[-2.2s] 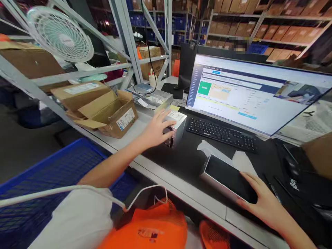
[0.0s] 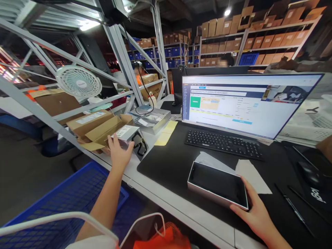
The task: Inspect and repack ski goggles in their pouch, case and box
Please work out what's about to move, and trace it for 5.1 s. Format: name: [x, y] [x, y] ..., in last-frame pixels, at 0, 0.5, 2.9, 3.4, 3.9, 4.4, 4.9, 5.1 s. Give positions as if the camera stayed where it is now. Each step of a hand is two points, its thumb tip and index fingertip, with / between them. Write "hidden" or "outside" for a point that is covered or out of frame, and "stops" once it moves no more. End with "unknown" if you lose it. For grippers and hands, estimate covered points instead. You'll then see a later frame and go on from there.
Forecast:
silver inner box tray: [218, 187] [220, 189] [207, 168] [197, 153] stops
white tissue sheet: [214, 162] [215, 161] [237, 171] [249, 168] [228, 170] [282, 177] [248, 187] [265, 217]
left hand: [133, 142]/[114, 133] [200, 161]/[201, 159] unknown
right hand: [230, 197]/[238, 175] [232, 209]/[240, 177] [231, 174]/[229, 164] [242, 155]/[241, 156] [225, 175]/[228, 176] [268, 164]/[272, 163] [241, 178]/[241, 178] [237, 187]/[231, 186]

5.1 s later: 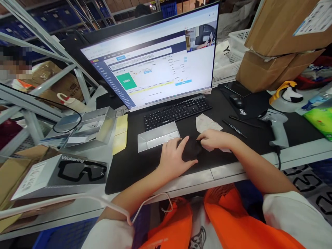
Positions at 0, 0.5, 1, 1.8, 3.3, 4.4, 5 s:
black zippered goggles case: [190, 149] [196, 147] [196, 149] [189, 158] [195, 159] [193, 160] [189, 155]
gray pouch with blue drawstring: hidden hidden hidden [198, 148] hidden [223, 120] [235, 127]
white tissue sheet: [224, 149] [223, 150] hidden hidden hidden [221, 136] [198, 146]
left hand: [195, 160]/[188, 137] [200, 155]/[195, 139] [196, 140]/[202, 139] [157, 157]/[165, 145] [187, 167]/[187, 151] [189, 167]/[187, 154] [191, 167]/[185, 147]
right hand: [201, 142]/[198, 144] [199, 148]/[212, 148] unknown

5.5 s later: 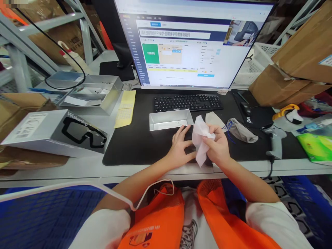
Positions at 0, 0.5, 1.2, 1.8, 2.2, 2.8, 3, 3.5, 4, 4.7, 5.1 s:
black zippered goggles case: [193, 147] [197, 154] [195, 149] [199, 142] [171, 115] [175, 115] [175, 113] [161, 112] stops
gray pouch with blue drawstring: [241, 131] [241, 131] [241, 131] [241, 131] [241, 131] [235, 127] [234, 125] [212, 120] [195, 126] [195, 127] [190, 128]
white tissue sheet: [201, 139] [199, 147] [207, 151] [170, 146] [159, 99] [172, 97] [173, 93] stops
left hand: [197, 153]/[195, 146] [183, 139]/[188, 138] [190, 153]/[191, 152] [180, 152]/[179, 129] [163, 119]/[163, 109] [170, 118]/[166, 99] [169, 115]/[162, 98] [203, 125]/[201, 115] [198, 127]/[194, 127] [188, 120]/[179, 122] [192, 123]/[196, 126]
right hand: [202, 136]/[210, 135] [213, 151]/[216, 155] [210, 157]/[210, 148] [230, 158]/[238, 146] [254, 141]/[254, 136] [235, 130]/[235, 129] [237, 124]/[234, 128] [216, 115]/[211, 113] [197, 126]/[196, 128] [206, 123]/[210, 129] [197, 129]/[195, 126]

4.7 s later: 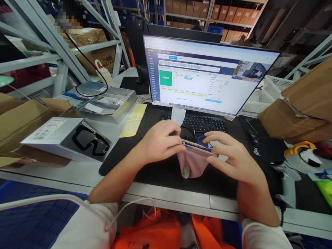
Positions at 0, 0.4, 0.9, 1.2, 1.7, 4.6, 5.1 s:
gray pouch with blue drawstring: [193, 158] [190, 157] [221, 138] [199, 123] [197, 135] hidden [195, 132]
goggles with red mirrored lens: hidden [202, 154] [254, 130] [245, 125] [254, 131] hidden hidden
left hand: [188, 148]/[179, 146] [192, 150]/[196, 154] [188, 142]/[195, 131] [173, 125]/[180, 121] [187, 132]/[182, 134] [211, 162]/[208, 159] unknown
right hand: [205, 155]/[210, 161] [196, 156]/[195, 152] [233, 132]/[229, 133] [285, 117]/[272, 118] [295, 125]/[282, 123] unknown

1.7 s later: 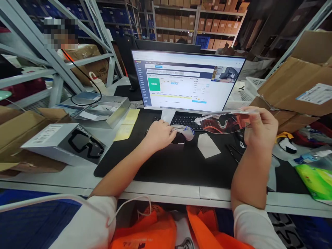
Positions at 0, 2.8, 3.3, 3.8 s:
goggles with red mirrored lens: [224, 122] hidden hidden [194, 137]
left hand: [174, 130]/[171, 133] [191, 151]/[190, 150] unknown

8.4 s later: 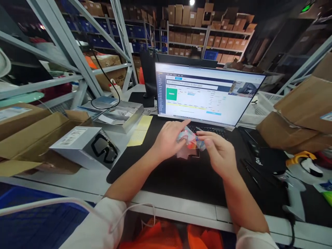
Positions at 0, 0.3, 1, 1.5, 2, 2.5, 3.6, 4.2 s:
goggles with red mirrored lens: [191, 140] [191, 140] [184, 135] [193, 156] [197, 152] [196, 153] [193, 148] [197, 141]
off-white wiping tissue: [182, 151] [182, 151] [172, 171] [212, 137] [198, 139] [192, 143] [196, 144] [195, 153]
left hand: [183, 135]/[191, 120] [178, 130]/[186, 122] [173, 129]/[180, 122] [183, 146]/[192, 147] [185, 141]/[193, 140] [187, 142]/[192, 142] [187, 140]/[198, 127] [194, 143]/[199, 140]
right hand: [208, 136]/[199, 136] [203, 138]/[203, 141] [178, 164]/[180, 170] [218, 124]/[221, 128] [209, 145]/[209, 147] [191, 144]/[189, 138] [196, 157]/[200, 165] [194, 149]/[203, 155]

